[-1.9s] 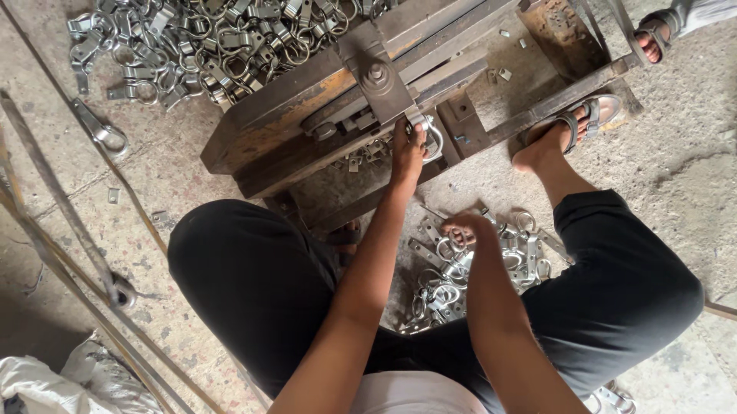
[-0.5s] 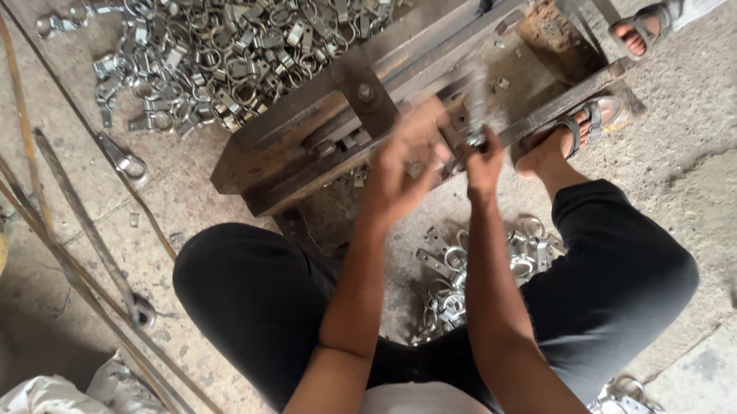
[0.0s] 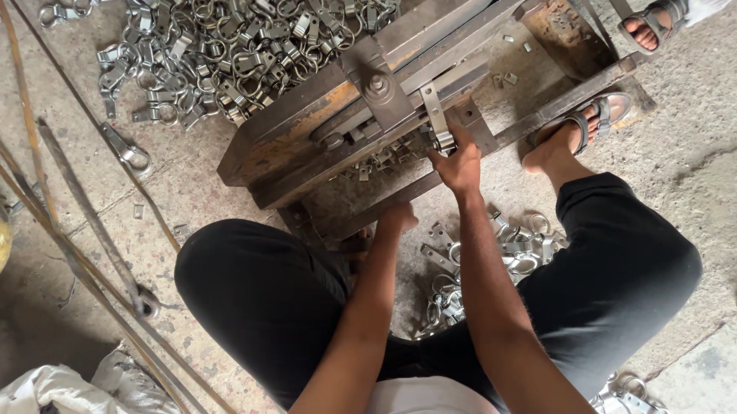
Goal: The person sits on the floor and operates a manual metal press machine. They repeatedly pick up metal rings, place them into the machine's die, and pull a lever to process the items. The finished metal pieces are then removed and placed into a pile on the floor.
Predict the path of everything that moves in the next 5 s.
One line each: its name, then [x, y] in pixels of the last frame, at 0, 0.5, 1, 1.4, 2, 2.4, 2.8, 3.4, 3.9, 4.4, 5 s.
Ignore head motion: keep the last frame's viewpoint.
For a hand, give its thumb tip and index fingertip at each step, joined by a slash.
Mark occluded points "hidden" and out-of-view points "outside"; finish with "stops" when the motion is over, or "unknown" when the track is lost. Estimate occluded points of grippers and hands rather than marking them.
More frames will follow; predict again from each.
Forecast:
steel ring with flat strap: [439, 127] [425, 145] [431, 150] [428, 153] [440, 134] [439, 139] [438, 140] [429, 148] hidden hidden hidden
steel ring with flat strap: hidden hidden hidden hidden hidden [456, 241] [454, 243] [497, 195] [450, 125] [438, 123] [426, 134]
left hand: [412, 221]/[408, 216] [409, 153]/[423, 158] [430, 150]/[425, 143] [431, 154]/[428, 144] [438, 133]/[441, 128] [430, 128]/[429, 122] [431, 125]/[431, 124] [442, 160]/[429, 155] [428, 150]/[433, 120] [425, 167]/[416, 171] [435, 150]/[431, 141]
right hand: [430, 150]/[446, 126] [420, 167]/[428, 138] [478, 150]/[482, 123] [465, 214]/[487, 199] [459, 192]/[469, 180] [443, 229]/[443, 225] [443, 242]/[450, 244] [506, 174]/[497, 172] [437, 148]/[457, 123] [424, 148]/[446, 115] [432, 146]/[428, 114]

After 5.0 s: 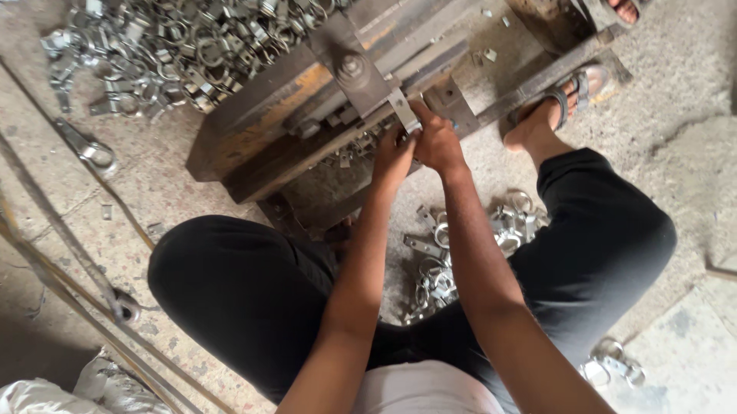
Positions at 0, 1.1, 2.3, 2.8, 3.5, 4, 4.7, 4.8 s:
steel ring with flat strap: [407, 116] [427, 109] [411, 119] [425, 162] hidden hidden hidden hidden
steel ring with flat strap: hidden [473, 181] [537, 112] [488, 109] [432, 106] [408, 120] [422, 128] [420, 132]
left hand: [416, 133]/[412, 123] [432, 117]/[429, 112] [405, 109]/[406, 108] [438, 158]/[433, 158] [433, 168]/[421, 175] [403, 126]/[408, 134] [422, 129]/[420, 127] [423, 132]/[422, 128]
right hand: [414, 129]/[407, 96] [464, 187]/[467, 187] [513, 128]/[519, 120] [476, 128]/[492, 110] [426, 132]/[436, 92] [405, 141]/[410, 103] [462, 188]/[464, 171] [444, 215]/[443, 198]

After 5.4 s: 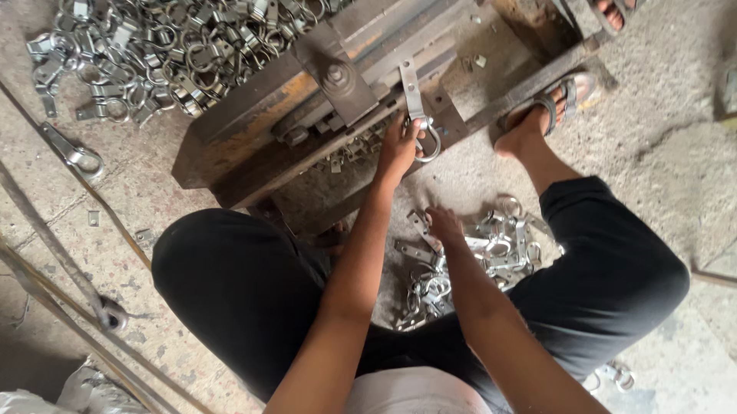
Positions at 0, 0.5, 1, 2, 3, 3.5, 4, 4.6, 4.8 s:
steel ring with flat strap: [419, 117] [407, 117] [405, 126] hidden hidden hidden hidden hidden hidden
steel ring with flat strap: hidden [452, 204] [465, 200] [453, 107] [407, 127] [410, 131] [405, 127] [407, 128] [420, 119]
steel ring with flat strap: [425, 231] [425, 231] [425, 231] [425, 231] [425, 231] [425, 231] [419, 231] [438, 190] [450, 189]
left hand: [418, 120]/[418, 113] [403, 112]/[404, 107] [396, 111]/[398, 108] [414, 87]/[388, 52] [407, 165]/[409, 150] [410, 127]/[412, 126] [417, 128]/[413, 129] [417, 136]/[412, 125] [421, 132]/[422, 126]
right hand: [428, 227]/[420, 208] [435, 194]/[440, 188] [458, 206]/[454, 207] [444, 128]/[451, 96] [397, 149]/[406, 104] [422, 145]/[429, 105] [413, 238]/[419, 221] [426, 178]/[421, 175] [436, 179]/[435, 159]

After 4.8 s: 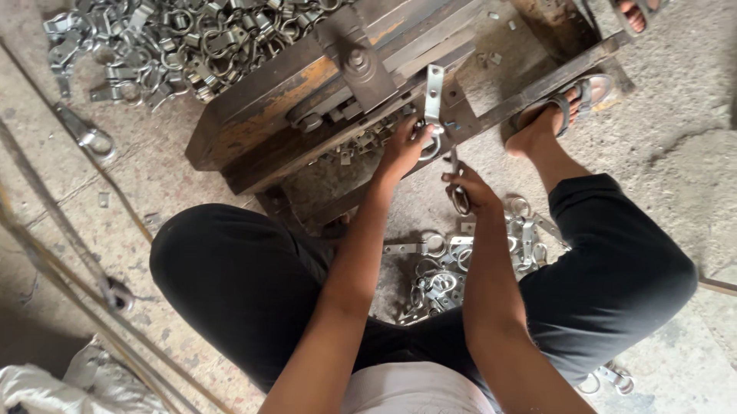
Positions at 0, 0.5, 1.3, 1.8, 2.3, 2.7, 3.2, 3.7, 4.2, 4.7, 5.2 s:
steel ring with flat strap: [432, 115] [439, 110] [413, 118] [413, 118] hidden hidden hidden hidden hidden hidden hidden
steel ring with flat strap: [458, 186] [457, 190] [488, 192] [497, 129] [480, 110] [427, 108] [409, 118] [419, 133] [423, 128] [438, 117] [415, 116]
steel ring with flat strap: [418, 247] [418, 247] [418, 247] [418, 247] [418, 247] [418, 247] [418, 247] [418, 247] [412, 244] [433, 215] [429, 217]
left hand: [433, 127]/[434, 122] [439, 111]/[441, 105] [403, 104]/[408, 102] [411, 102]/[407, 103] [454, 139]/[442, 76] [424, 144]/[415, 146] [414, 126]/[417, 127] [422, 126]/[424, 126] [428, 129]/[427, 127] [435, 122]/[441, 119] [404, 107]/[410, 106]
right hand: [445, 176]/[445, 156] [456, 171]/[444, 165] [496, 173]/[492, 175] [495, 135]/[494, 120] [457, 134]/[481, 111] [421, 139]/[437, 102] [407, 146]/[416, 107] [458, 135]/[459, 129] [410, 245]/[407, 224] [418, 204]/[417, 215] [419, 207]/[415, 217]

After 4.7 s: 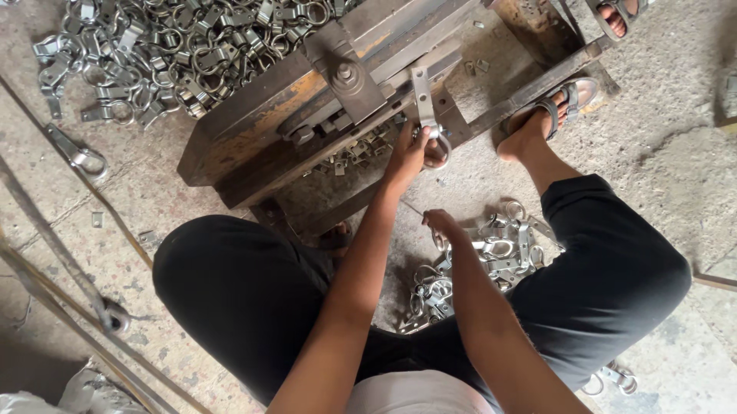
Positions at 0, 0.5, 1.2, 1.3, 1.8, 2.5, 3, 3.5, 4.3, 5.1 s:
steel ring with flat strap: [430, 124] [406, 124] [411, 127] [412, 124] hidden hidden hidden hidden hidden hidden
steel ring with flat strap: [428, 222] [425, 224] [516, 138] [482, 148] [461, 157] [415, 117] [396, 127] [408, 135] [412, 128] [407, 128]
left hand: [426, 130]/[432, 126] [396, 116]/[401, 114] [398, 111]/[402, 113] [396, 110]/[401, 110] [448, 165]/[439, 150] [413, 172]/[402, 182] [396, 132]/[403, 136] [401, 124]/[406, 125] [418, 129]/[415, 126] [402, 113]/[402, 108]
right hand: [414, 210]/[413, 221] [414, 214]/[412, 224] [527, 139]/[502, 136] [489, 135]/[470, 141] [482, 132]/[473, 124] [410, 135]/[427, 107] [398, 147]/[405, 112] [454, 142]/[461, 115] [432, 238]/[432, 233] [401, 243]/[410, 206]

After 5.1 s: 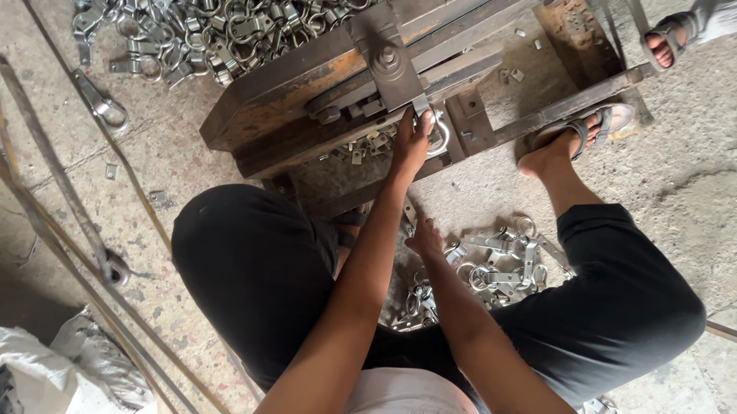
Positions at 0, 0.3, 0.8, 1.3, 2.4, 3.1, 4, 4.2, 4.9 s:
steel ring with flat strap: [433, 128] [435, 125] [440, 122] [514, 95] hidden hidden hidden hidden hidden
steel ring with flat strap: [412, 220] [420, 223] [485, 198] hidden [427, 125] [425, 139] [422, 133] [421, 133] [434, 120]
steel ring with flat strap: hidden hidden hidden hidden hidden hidden [486, 177] [566, 126] [498, 143]
left hand: [428, 112]/[428, 107] [431, 110]/[433, 105] [434, 108]/[436, 107] [511, 151]/[490, 89] [433, 130]/[431, 126] [425, 127]/[430, 132] [431, 137]/[424, 129] [428, 134]/[423, 130] [436, 108]/[433, 108]
right hand: [404, 242]/[419, 206] [409, 232]/[416, 217] [490, 176]/[495, 183] [472, 146]/[483, 138] [416, 154]/[436, 122] [483, 157]/[495, 134] [487, 173]/[500, 160] [539, 151]/[588, 124] [498, 148]/[494, 146]

